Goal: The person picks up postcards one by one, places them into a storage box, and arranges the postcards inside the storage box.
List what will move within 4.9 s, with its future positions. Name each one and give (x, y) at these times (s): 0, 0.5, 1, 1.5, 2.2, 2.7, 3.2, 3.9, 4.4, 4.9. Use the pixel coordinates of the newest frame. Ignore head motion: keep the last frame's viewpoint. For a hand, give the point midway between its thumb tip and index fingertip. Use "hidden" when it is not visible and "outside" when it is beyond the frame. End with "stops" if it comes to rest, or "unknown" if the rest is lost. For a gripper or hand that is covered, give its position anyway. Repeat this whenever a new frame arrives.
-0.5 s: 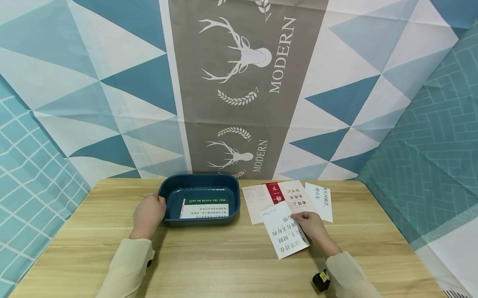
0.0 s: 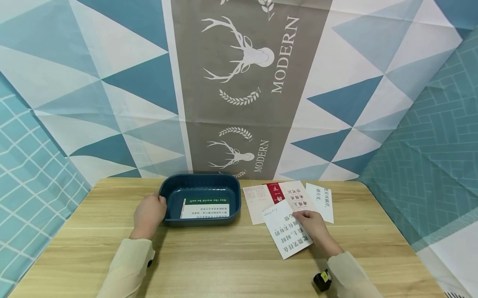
white postcard with four lines of dark text: (287, 229) (284, 225) (279, 215) (267, 210) (250, 198) (242, 191) (231, 188) (216, 187) (212, 189) (209, 195)
right hand: (291, 217) (289, 211) (280, 199) (266, 192) (247, 181) (238, 176) (226, 173) (210, 173) (204, 176) (200, 180)

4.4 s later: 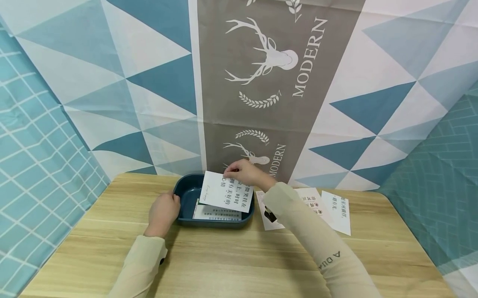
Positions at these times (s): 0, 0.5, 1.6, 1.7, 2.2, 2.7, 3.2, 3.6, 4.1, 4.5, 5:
white postcard with four lines of dark text: (226, 191) (223, 197) (218, 205) (218, 206) (218, 208) stops
right hand: (219, 177) (215, 182) (209, 192) (208, 194) (209, 198) (209, 199) (212, 201) (210, 200) (211, 203) (214, 203) (218, 198)

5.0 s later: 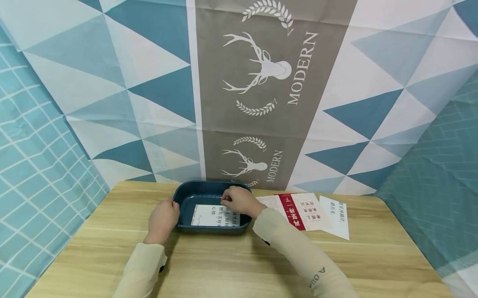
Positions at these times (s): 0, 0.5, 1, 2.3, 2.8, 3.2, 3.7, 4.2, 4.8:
right hand: (217, 203) (235, 192) (264, 186) (334, 202) (346, 216) (345, 224) (339, 225) (339, 225) (343, 220)

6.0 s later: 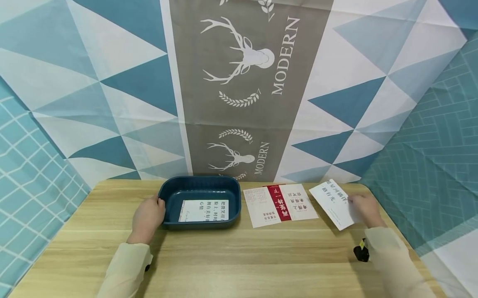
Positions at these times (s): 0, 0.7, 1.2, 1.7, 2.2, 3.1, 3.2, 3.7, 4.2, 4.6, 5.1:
white postcard with two lines of dark text: (335, 204) (320, 210) (303, 210) (293, 210) (285, 208) (271, 206) (270, 206) (261, 204) (256, 202) (249, 200) (241, 199)
right hand: (350, 198) (323, 196) (303, 195) (290, 193) (281, 191) (267, 190) (265, 190) (257, 188) (252, 186) (246, 183) (237, 183)

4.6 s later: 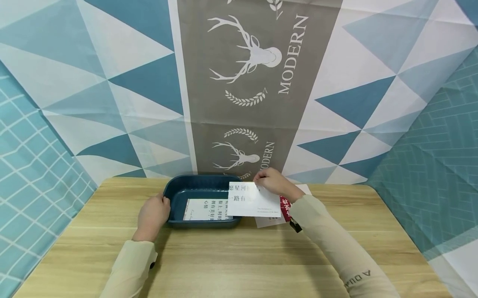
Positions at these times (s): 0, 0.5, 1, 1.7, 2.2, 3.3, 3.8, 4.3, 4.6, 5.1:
white postcard with two lines of dark text: (254, 199) (246, 199) (239, 199) (232, 198) (224, 196) (214, 200) (211, 205) (209, 207) stops
right hand: (251, 183) (242, 183) (235, 181) (227, 181) (220, 180) (210, 185) (208, 193) (207, 198) stops

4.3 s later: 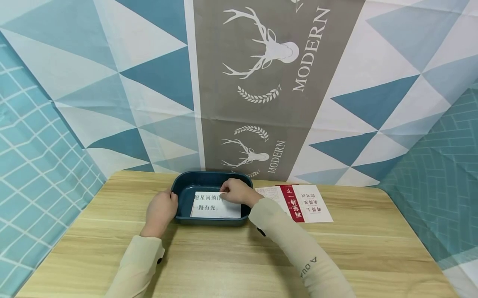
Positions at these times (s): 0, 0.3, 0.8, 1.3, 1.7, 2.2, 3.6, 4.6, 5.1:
right hand: (215, 196) (215, 197) (214, 199) (216, 198) (221, 196) (233, 187) (314, 202) (322, 212) (317, 213)

